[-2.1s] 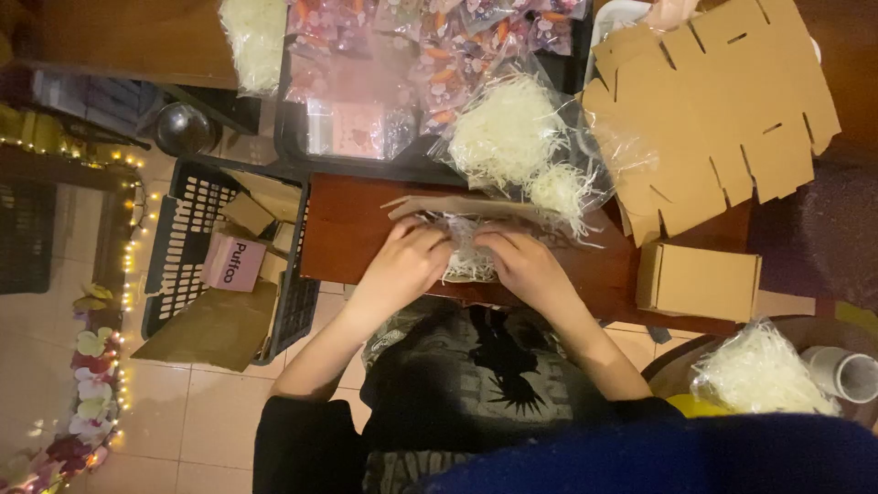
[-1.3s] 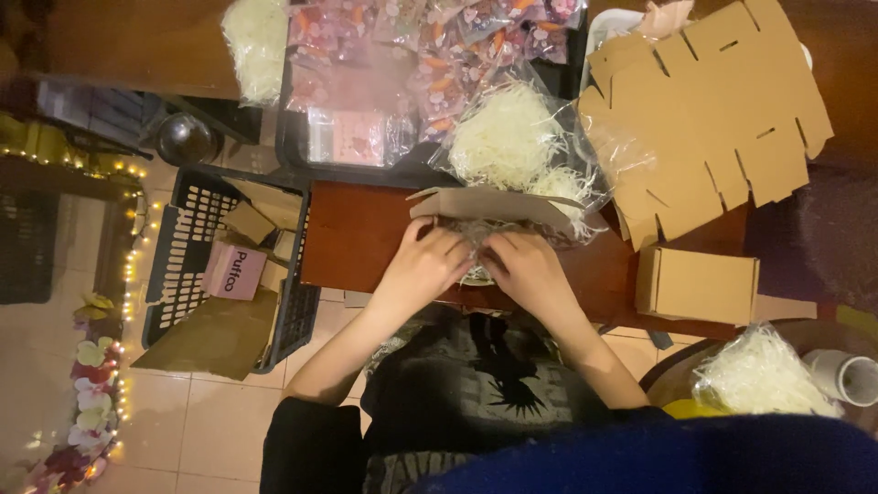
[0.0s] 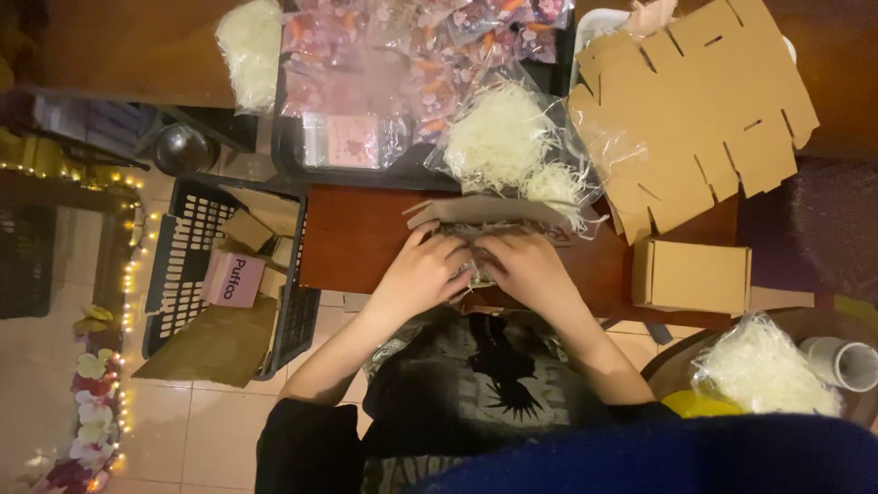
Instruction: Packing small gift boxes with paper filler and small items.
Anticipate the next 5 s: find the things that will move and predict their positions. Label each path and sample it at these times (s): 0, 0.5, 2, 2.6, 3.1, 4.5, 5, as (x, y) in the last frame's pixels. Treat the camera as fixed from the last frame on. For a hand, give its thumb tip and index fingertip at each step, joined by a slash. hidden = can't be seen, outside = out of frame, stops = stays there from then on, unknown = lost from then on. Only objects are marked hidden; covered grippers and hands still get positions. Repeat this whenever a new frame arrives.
left hand: (471, 273)/(463, 259) (461, 269)/(466, 241) (446, 257)/(449, 252) (444, 256)/(454, 239) (472, 283)/(469, 277) (460, 264)/(462, 242) (454, 262)/(454, 249)
right hand: (483, 264)/(478, 243) (488, 260)/(484, 239) (492, 269)/(493, 263) (497, 248)/(493, 235) (512, 254)/(495, 243) (496, 257)/(495, 244) (474, 295)/(481, 283)

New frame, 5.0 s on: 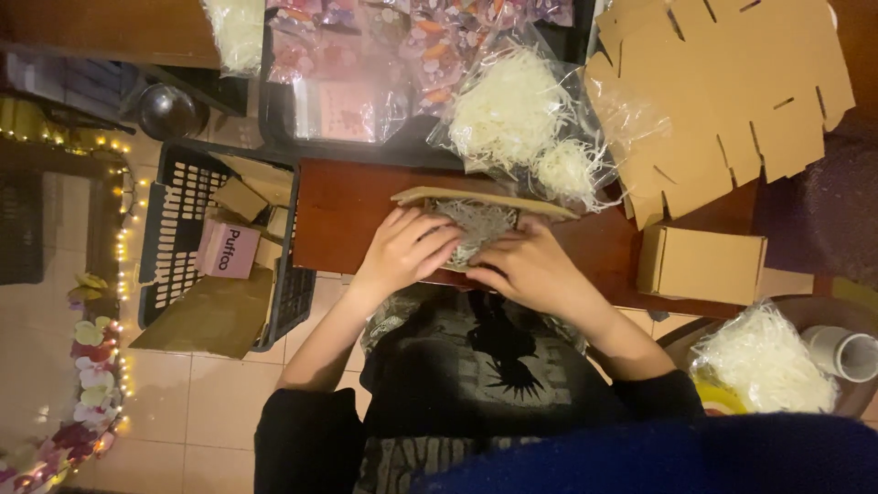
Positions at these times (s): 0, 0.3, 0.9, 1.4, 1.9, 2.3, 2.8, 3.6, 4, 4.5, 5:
small cardboard gift box with hinged lid: (473, 233) (471, 227) (481, 227) (481, 225) (484, 226) (487, 225) (481, 223) (489, 236) (488, 238) (492, 257) (492, 257)
bunch of white shredded paper filler: (473, 229) (464, 227) (475, 222) (469, 222) (473, 220) (474, 220) (476, 225) (489, 255) stops
small pink trinket packet: hidden hidden hidden hidden hidden hidden hidden (435, 57) (461, 114) (467, 197) (463, 207)
left hand: (453, 244)/(453, 230) (441, 227)/(411, 189) (461, 234)/(426, 165) (462, 239)/(433, 176) (468, 242)/(458, 162) (475, 246)/(460, 155) (474, 262)/(453, 173) (477, 275)/(450, 165) (476, 276)/(461, 170) (460, 220)/(460, 198) (461, 229)/(451, 198)
right hand: (472, 278)/(479, 266) (486, 235)/(485, 227) (477, 292)/(461, 262) (474, 216)/(474, 208) (488, 249)/(468, 209) (484, 242)/(474, 217) (483, 218)/(476, 206) (439, 72)/(443, 45) (470, 136)/(479, 102) (473, 220)/(481, 210) (470, 219)/(479, 184)

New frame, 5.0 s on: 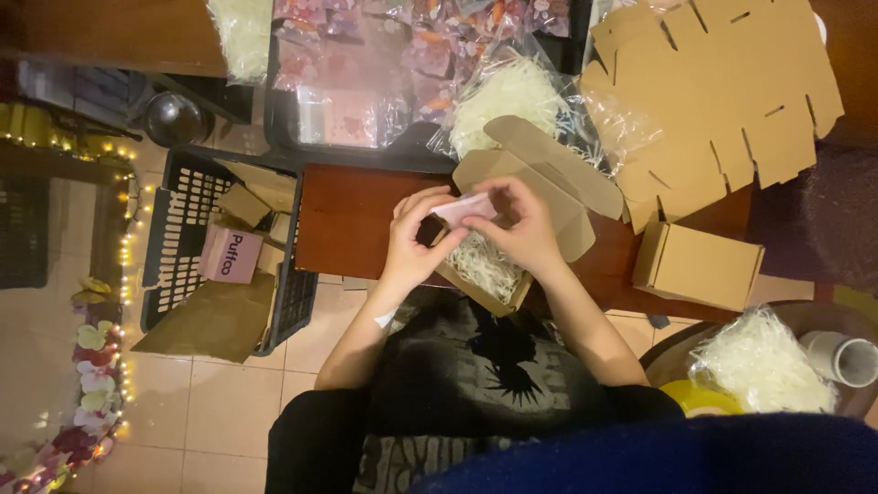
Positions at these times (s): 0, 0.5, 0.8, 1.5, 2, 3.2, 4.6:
small cardboard gift box with hinged lid: (491, 261) (491, 261) (491, 261) (486, 232) stops
small pink trinket packet: (464, 210) (458, 229) (464, 224) (457, 227) (459, 228) (470, 231) (470, 231)
small pink trinket packet: (434, 96) (434, 96) (434, 96) (434, 96) (434, 96) (426, 88) (489, 221)
left hand: (462, 231)/(452, 201) (460, 245)/(455, 222) (454, 239)/(456, 215) (458, 249)/(452, 242) (450, 240)/(444, 227) (427, 106)/(430, 79) (476, 208)/(480, 208)
right hand: (471, 222)/(480, 187) (485, 233)/(479, 215) (488, 225)/(480, 215) (465, 249)/(467, 237) (485, 232)/(480, 219) (503, 239)/(496, 223) (510, 229)/(507, 213)

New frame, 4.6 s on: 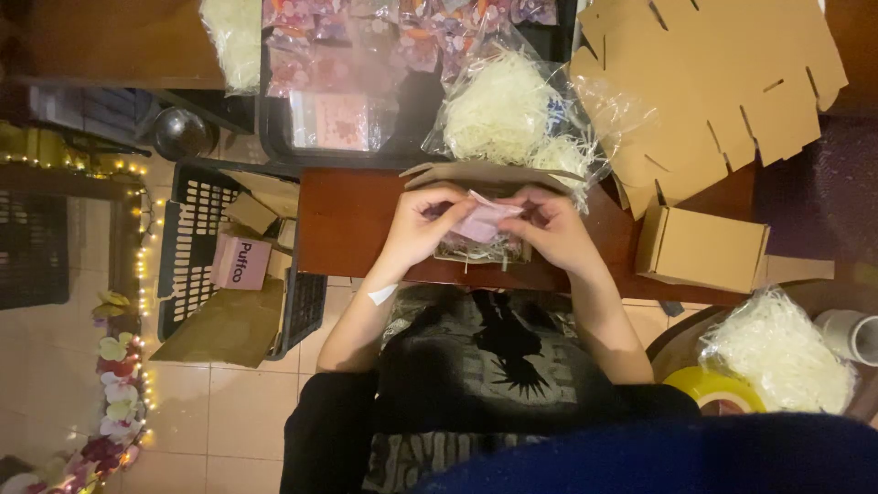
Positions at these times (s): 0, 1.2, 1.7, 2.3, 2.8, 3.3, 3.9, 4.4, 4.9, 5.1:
small pink trinket packet: (483, 220) (499, 229) (495, 227) (496, 230) (494, 225) (494, 228) (489, 227) (499, 219) stops
left hand: (469, 206)/(473, 206) (484, 264)/(483, 236) (480, 248)/(480, 211) (469, 245)/(477, 205) (478, 271)/(475, 239) (474, 254)/(458, 244) (465, 249)/(457, 238) (401, 114)/(376, 56) (363, 92)/(351, 60) (379, 100)/(365, 68)
right hand: (505, 226)/(502, 211) (517, 234)/(506, 219) (502, 243)/(496, 209) (500, 256)/(501, 224) (497, 247)/(497, 226) (503, 237)/(502, 226) (501, 241)/(502, 223) (495, 231)/(496, 217) (478, 237)/(475, 224) (468, 231)/(464, 215)

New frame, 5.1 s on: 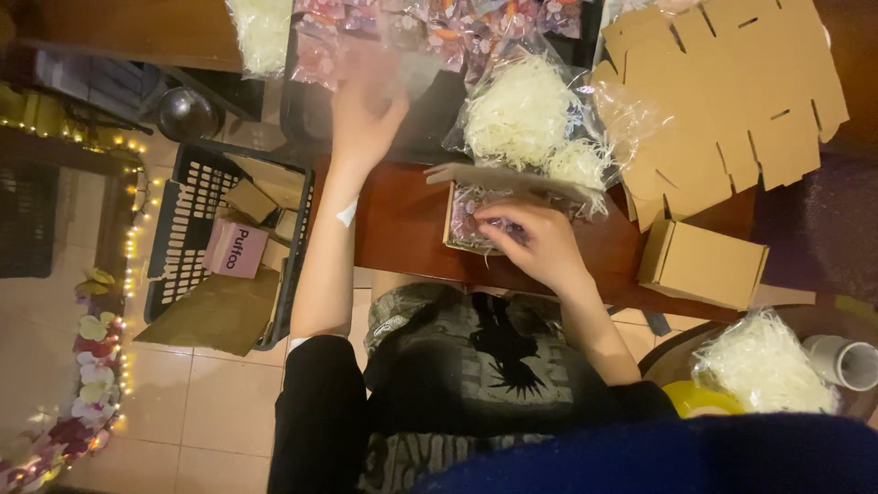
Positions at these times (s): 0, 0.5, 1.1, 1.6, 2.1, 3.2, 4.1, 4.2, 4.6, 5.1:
small trinket packet with blue-green backing: (406, 69) (410, 35) (398, 149) (494, 208) (498, 215) (482, 223) (475, 222) (475, 222) (470, 223) hidden
small pale pink trinket packet: (364, 62) (364, 62) (364, 62) (364, 62) (364, 62) (364, 62) (364, 62) (356, 57) (362, 66) (482, 222)
left hand: (401, 94)/(390, 60) (397, 55)/(370, 7) (388, 169)/(367, 140) (479, 225)/(475, 191) (476, 221)/(475, 207) (465, 236)/(467, 224) (374, 83)/(342, 40) (382, 101)/(347, 46) (363, 99)/(363, 67) (450, 221)/(467, 195)
right hand: (483, 231)/(480, 215) (483, 233)/(479, 218) (500, 211)/(496, 172) (501, 222)/(496, 189) (518, 215)/(507, 198) (499, 221)/(487, 206) (500, 218)/(500, 210) (502, 218)/(502, 210) (485, 230)/(482, 222) (487, 243)/(489, 197)

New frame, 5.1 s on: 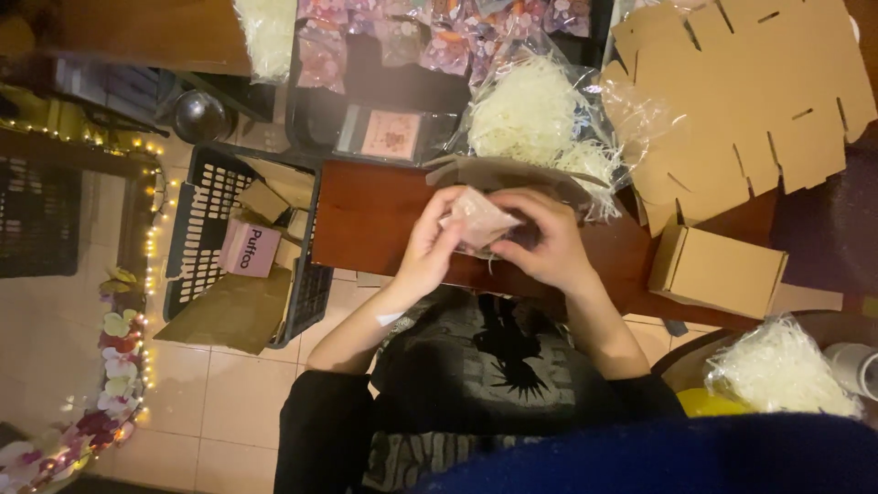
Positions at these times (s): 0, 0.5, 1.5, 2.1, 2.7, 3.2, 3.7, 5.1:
small trinket packet with blue-green backing: hidden hidden hidden (490, 218) (485, 207) (482, 210) (484, 211) (470, 212)
small pale pink trinket packet: (479, 220) (499, 224) (527, 217) (525, 219) (526, 218) (516, 215) (523, 215) (511, 222)
left hand: (453, 220)/(471, 194) (482, 217)/(487, 210) (498, 248)/(514, 235) (489, 250)/(510, 220) (471, 261)/(479, 250) (481, 241)/(479, 225) (473, 231)/(470, 219) (442, 213)/(434, 178)
right hand: (490, 242)/(491, 196) (520, 226)/(518, 212) (557, 243)/(545, 224) (523, 247)/(532, 214) (518, 243)/(533, 216) (509, 232)/(510, 215) (514, 232)/(522, 208) (542, 222)/(565, 197)

